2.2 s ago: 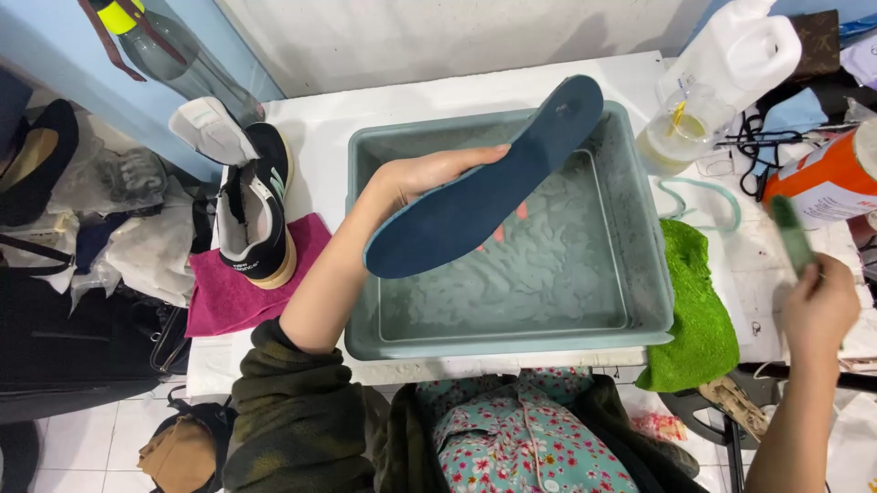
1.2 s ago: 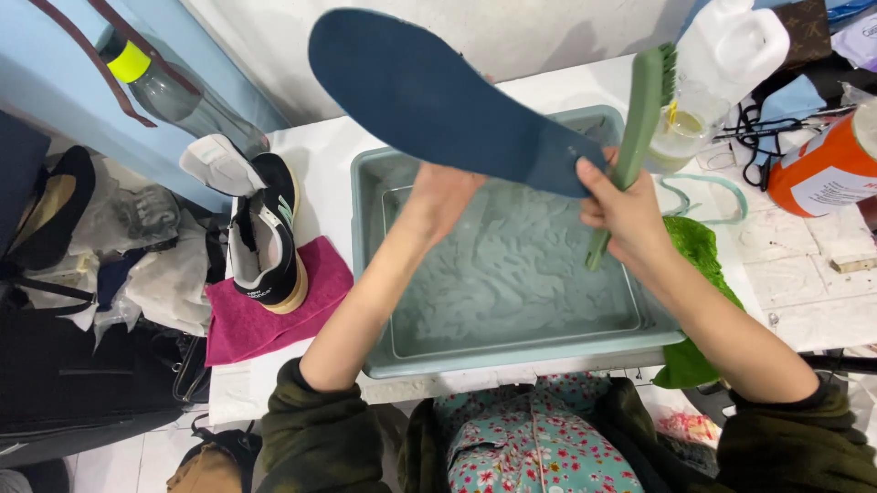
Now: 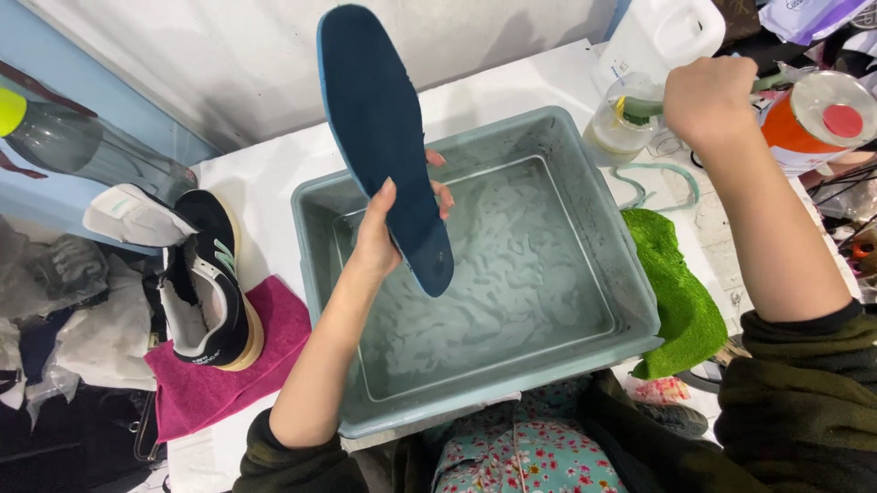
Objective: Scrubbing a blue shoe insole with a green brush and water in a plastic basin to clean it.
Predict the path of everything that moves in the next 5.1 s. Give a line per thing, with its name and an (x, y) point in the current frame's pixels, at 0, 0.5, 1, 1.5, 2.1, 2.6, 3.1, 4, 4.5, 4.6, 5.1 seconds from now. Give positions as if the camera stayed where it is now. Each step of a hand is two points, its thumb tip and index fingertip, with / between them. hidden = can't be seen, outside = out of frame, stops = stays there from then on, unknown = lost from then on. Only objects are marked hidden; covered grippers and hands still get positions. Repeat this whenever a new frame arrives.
blue shoe insole: (388, 151) (378, 142) (366, 169) (352, 168) (287, 148) (315, 138) (338, 141) (381, 137) (377, 141) (393, 141) (380, 139)
green scrub brush: (692, 99) (707, 114) (688, 84) (444, 178) (439, 198) (434, 187) (442, 200) (454, 204) (456, 239) (453, 218) (456, 250)
left hand: (392, 181)/(439, 166) (370, 165)/(430, 150) (376, 198)/(399, 127) (323, 167)/(372, 134) (317, 170)/(320, 115) (329, 159)/(344, 108) (334, 152)/(410, 126) (354, 159)/(439, 137) (318, 168)/(436, 138) (337, 163)/(439, 133) (339, 163)/(408, 128)
right hand: (697, 103)/(690, 118) (720, 130)/(718, 112) (661, 135)/(670, 123) (439, 231)/(468, 242) (466, 216)/(435, 192) (459, 206)/(431, 182) (476, 212)/(443, 199) (487, 215)/(454, 201) (495, 248)/(443, 247) (493, 213)/(442, 221) (483, 266)/(443, 251)

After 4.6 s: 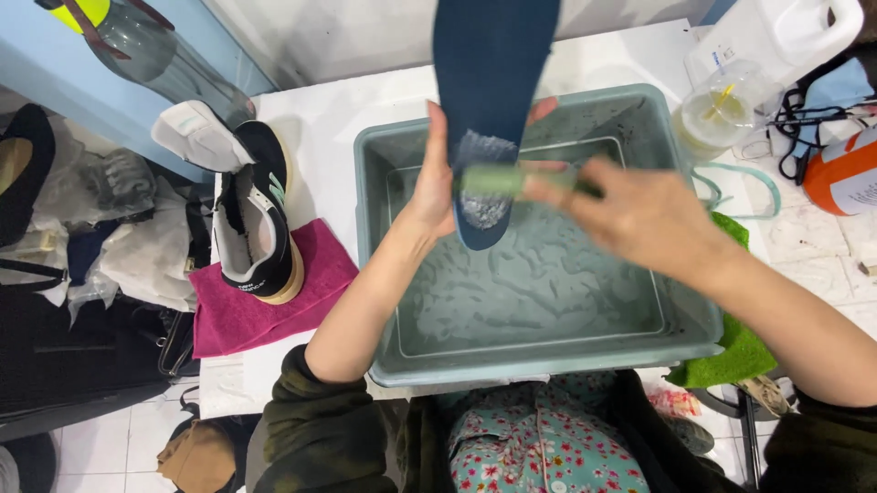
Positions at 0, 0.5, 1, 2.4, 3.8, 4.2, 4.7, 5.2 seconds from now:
blue shoe insole: (489, 89) (479, 83) (498, 92) (494, 91) (421, 88) (457, 95) (466, 99) (500, 111)
green scrub brush: (534, 183) (528, 219) (552, 137) (558, 138) (599, 156) (534, 157) (516, 191) (536, 145)
left hand: (429, 103)/(536, 89) (433, 103)/(508, 77) (455, 100)/(535, 99) (434, 104)/(513, 104) (391, 87)/(458, 76) (408, 98)/(503, 84) (413, 100)/(510, 85) (452, 111)/(523, 99)
right hand: (576, 186)/(525, 184) (552, 241)/(516, 217) (573, 175)/(540, 137) (582, 181)/(562, 154) (623, 177)/(613, 142) (563, 183)/(540, 149) (540, 208)/(515, 189) (560, 175)/(552, 142)

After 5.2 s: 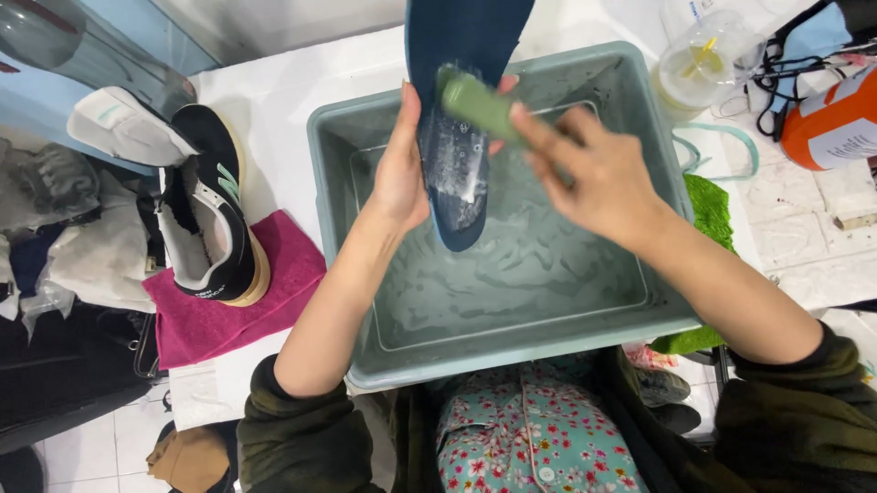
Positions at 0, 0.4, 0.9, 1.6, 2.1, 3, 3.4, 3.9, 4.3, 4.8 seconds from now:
blue shoe insole: (463, 85) (456, 80) (441, 79) (472, 85) (447, 75) (424, 72) (381, 70) (406, 67) (343, 67) (337, 67)
green scrub brush: (507, 120) (498, 157) (500, 152) (512, 122) (510, 131) (493, 163) (537, 181) (518, 153) (501, 162) (484, 170)
left hand: (408, 88)/(488, 69) (406, 84)/(492, 74) (392, 81)/(474, 59) (428, 91)/(501, 76) (395, 82)/(476, 61) (364, 73)/(455, 51) (318, 75)/(408, 24) (376, 108)/(452, 73) (319, 102)/(423, 74) (296, 103)/(402, 62)
right hand: (534, 151)/(523, 118) (519, 182)/(500, 146) (523, 172)/(503, 141) (539, 145)/(524, 117) (532, 152)/(514, 121) (515, 181)/(492, 152) (518, 210)/(516, 150) (499, 197)/(534, 211) (513, 186)/(503, 134) (501, 192)/(472, 154)

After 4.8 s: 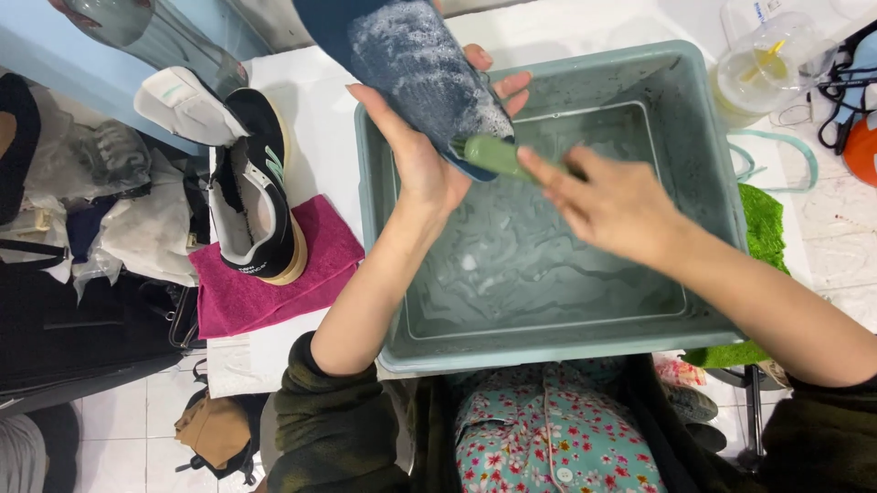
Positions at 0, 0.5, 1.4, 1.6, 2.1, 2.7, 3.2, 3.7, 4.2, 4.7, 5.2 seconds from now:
blue shoe insole: (400, 55) (414, 49) (431, 47) (422, 75) (471, 80) (417, 70) (423, 83) (403, 85) (420, 75) (436, 27) (496, 31)
green scrub brush: (532, 166) (519, 177) (569, 141) (556, 207) (579, 180) (610, 192) (595, 171) (597, 164) (637, 134) (518, 156) (536, 97)
left hand: (357, 89)/(464, 52) (363, 88)/(486, 70) (379, 90)/(499, 66) (355, 86)/(478, 60) (430, 115)/(537, 59) (367, 109)/(489, 95) (399, 115)/(472, 113) (419, 134)/(463, 81) (369, 117)/(491, 88) (392, 54)/(479, 28) (440, 71)/(510, 69)
right hand: (547, 189)/(521, 149) (546, 202)/(515, 168) (596, 176)/(560, 139) (589, 228)/(549, 204) (595, 209)/(580, 169) (620, 216)/(602, 167) (598, 183)/(588, 158) (601, 185)/(596, 151) (626, 154)/(634, 117) (538, 176)/(509, 150) (562, 133)/(544, 114)

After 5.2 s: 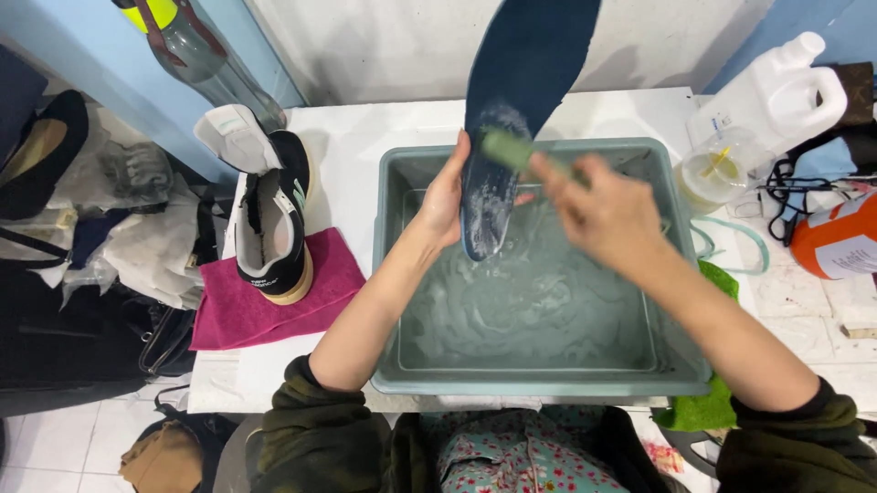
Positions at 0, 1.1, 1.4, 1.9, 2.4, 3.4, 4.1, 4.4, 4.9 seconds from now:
blue shoe insole: (510, 112) (494, 129) (488, 124) (509, 126) (498, 114) (494, 123) (480, 130) (455, 118) (478, 131)
green scrub brush: (537, 164) (506, 241) (506, 235) (518, 190) (499, 231) (508, 185) (510, 193) (502, 239) (519, 192)
left hand: (464, 135)/(518, 141) (451, 136)/(511, 134) (450, 136)/(502, 131) (469, 146)/(521, 145) (453, 135)/(507, 135) (450, 139)/(510, 138) (441, 139)/(499, 136) (419, 129)/(478, 119) (439, 143)/(500, 135)
right hand: (556, 195)/(543, 178) (519, 271)/(498, 235) (516, 272)/(498, 236) (529, 224)/(516, 180) (511, 271)/(499, 247) (518, 224)/(501, 180) (522, 222)/(511, 182) (517, 277)/(503, 237) (531, 228)/(521, 184)

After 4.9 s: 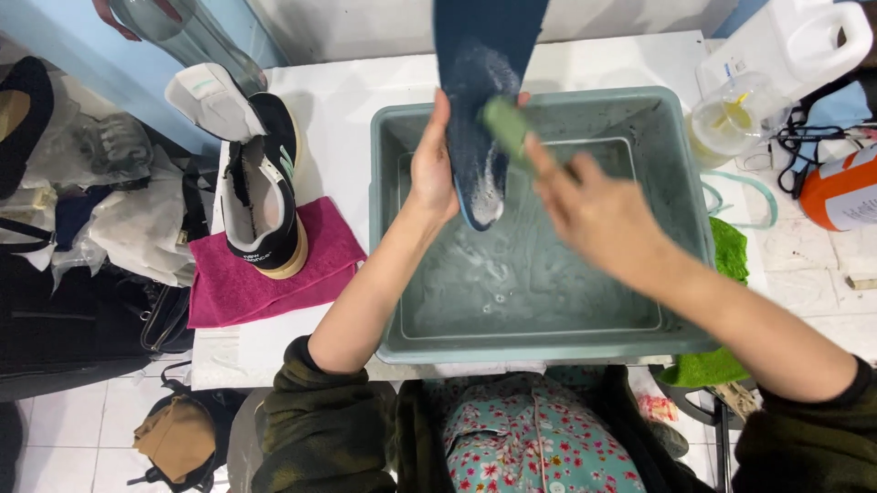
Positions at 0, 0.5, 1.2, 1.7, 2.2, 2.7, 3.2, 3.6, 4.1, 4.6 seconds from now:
blue shoe insole: (482, 79) (497, 77) (516, 72) (522, 79) (525, 88) (467, 58) (465, 94) (464, 114) (468, 121) (467, 106)
green scrub brush: (528, 148) (534, 114) (545, 98) (517, 161) (538, 112) (597, 181) (596, 191) (620, 192) (613, 182) (611, 173)
left hand: (439, 94)/(507, 83) (454, 100)/(497, 82) (472, 99)/(525, 114) (475, 97)/(524, 105) (477, 97)/(526, 117) (432, 57)/(499, 61) (401, 72)/(508, 64) (401, 76)/(496, 67) (450, 89)/(471, 118) (417, 72)/(511, 84)
right hand: (540, 187)/(531, 139) (546, 163)/(532, 112) (557, 145)/(541, 92) (525, 199)/(511, 170) (551, 153)/(537, 109) (605, 204)/(603, 182) (603, 205)/(596, 177) (622, 205)/(634, 197) (613, 194)/(610, 167) (617, 193)/(610, 156)

